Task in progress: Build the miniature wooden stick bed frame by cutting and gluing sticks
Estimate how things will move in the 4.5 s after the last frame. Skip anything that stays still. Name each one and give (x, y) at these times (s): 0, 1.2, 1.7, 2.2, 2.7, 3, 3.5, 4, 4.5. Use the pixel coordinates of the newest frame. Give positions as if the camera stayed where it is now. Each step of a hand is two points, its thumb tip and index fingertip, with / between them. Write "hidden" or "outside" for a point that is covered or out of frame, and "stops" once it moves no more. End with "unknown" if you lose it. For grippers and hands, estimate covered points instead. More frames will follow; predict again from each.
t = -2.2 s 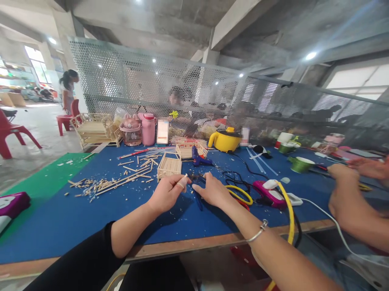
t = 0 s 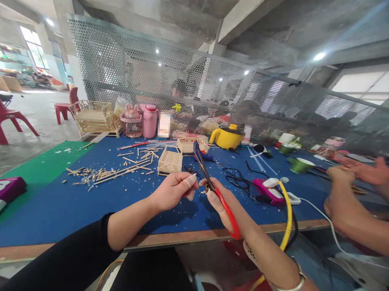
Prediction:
red and yellow scissors: (215, 192) (221, 186) (218, 180) stops
short wooden stick piece: (198, 177) (197, 184) (190, 167) (185, 162) (183, 163) (193, 156) (187, 167) (181, 163) (181, 164)
left hand: (197, 175)/(196, 190) (197, 187)/(186, 199) (187, 168)/(182, 170) (172, 172)/(182, 153) (171, 172)/(183, 159) (171, 172)/(180, 160) (174, 173)/(181, 158) (178, 170)/(183, 152) (177, 167)/(183, 152)
right hand: (206, 189)/(201, 187) (220, 183)/(216, 173) (189, 158)/(189, 160) (187, 160)/(185, 160) (185, 162)/(183, 162) (194, 156)/(193, 159) (188, 167)/(188, 168) (184, 162)/(182, 163) (183, 163)/(181, 165)

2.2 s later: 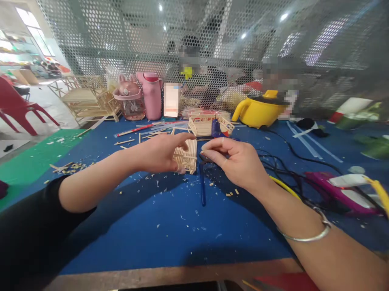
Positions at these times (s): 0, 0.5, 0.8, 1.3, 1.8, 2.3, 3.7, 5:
short wooden stick piece: (201, 154) (198, 155) (214, 144) (206, 161) (196, 154) (196, 156) (205, 152) (192, 159)
left hand: (182, 168)/(196, 138) (181, 168)/(198, 147) (181, 168)/(194, 149) (185, 169)/(194, 146) (190, 165)/(199, 137) (190, 161)/(199, 138) (196, 160)/(203, 124) (187, 164)/(195, 129)
right hand: (204, 151)/(202, 151) (201, 153)/(198, 153) (216, 144)/(215, 147) (208, 161)/(206, 163) (199, 153)/(197, 154) (199, 154)/(196, 158) (210, 150)/(219, 137) (196, 155)/(190, 145)

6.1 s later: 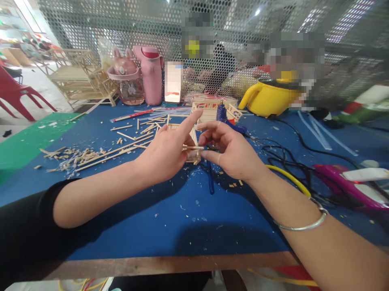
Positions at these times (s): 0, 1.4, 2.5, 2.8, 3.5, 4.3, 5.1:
left hand: (192, 149)/(201, 113) (190, 153)/(203, 115) (188, 156)/(203, 118) (192, 151)/(204, 114) (190, 153)/(203, 116) (191, 155)/(202, 118) (184, 155)/(198, 117)

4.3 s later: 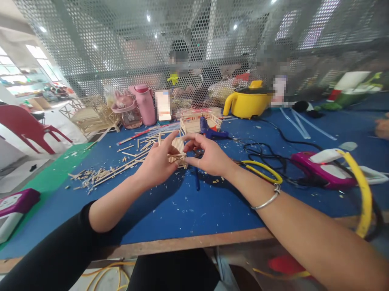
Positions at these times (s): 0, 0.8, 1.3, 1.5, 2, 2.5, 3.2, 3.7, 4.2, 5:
left hand: (176, 161)/(179, 133) (170, 162)/(175, 133) (173, 160)/(174, 132) (173, 160)/(173, 132) (174, 160)/(175, 133) (175, 161)/(175, 134) (151, 158)/(149, 128) (159, 155)/(152, 131) (164, 159)/(161, 137) (175, 165)/(176, 163)
right hand: (184, 160)/(180, 141) (181, 158)/(177, 138) (181, 157)/(176, 134) (182, 157)/(176, 135) (181, 157)/(176, 137) (183, 157)/(174, 136) (194, 158)/(182, 138) (187, 159)/(180, 137) (186, 163)/(177, 139) (189, 162)/(181, 132)

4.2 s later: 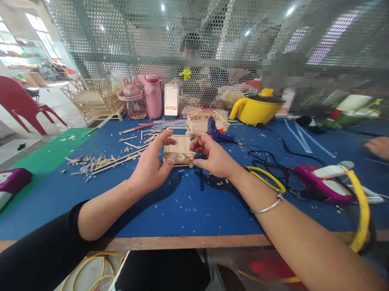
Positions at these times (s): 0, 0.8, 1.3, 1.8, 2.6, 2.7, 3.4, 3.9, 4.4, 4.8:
blue hot glue gun: (215, 131) (215, 131) (215, 131) (215, 131) (215, 131) (215, 131) (215, 131) (215, 131) (214, 130) (238, 100)
left hand: (173, 154)/(173, 131) (183, 162)/(185, 160) (192, 156)/(189, 156) (194, 157)/(192, 157) (192, 155)/(189, 157) (193, 155)/(190, 156) (192, 151)/(189, 152) (161, 122)/(163, 126) (155, 145)/(167, 143) (153, 140)/(161, 140)
right hand: (194, 161)/(188, 136) (198, 161)/(195, 129) (201, 158)/(196, 122) (201, 158)/(196, 124) (202, 159)/(198, 124) (203, 159)/(199, 124) (205, 159)/(200, 124) (214, 151)/(205, 126) (221, 137)/(215, 127) (236, 110)/(240, 96)

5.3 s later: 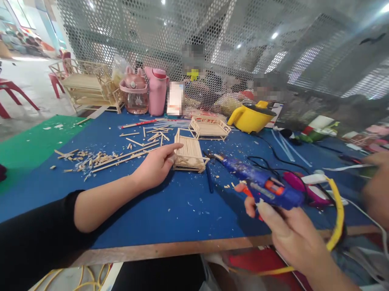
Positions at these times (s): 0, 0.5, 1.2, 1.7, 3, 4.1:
blue hot glue gun: (267, 186) (246, 188) (248, 196) (235, 194) (218, 197) (222, 199)
right hand: (257, 201)/(242, 190) (243, 202)/(235, 204) (238, 208)/(245, 181) (234, 206)/(234, 179) (236, 208)/(224, 190) (235, 209)/(225, 184)

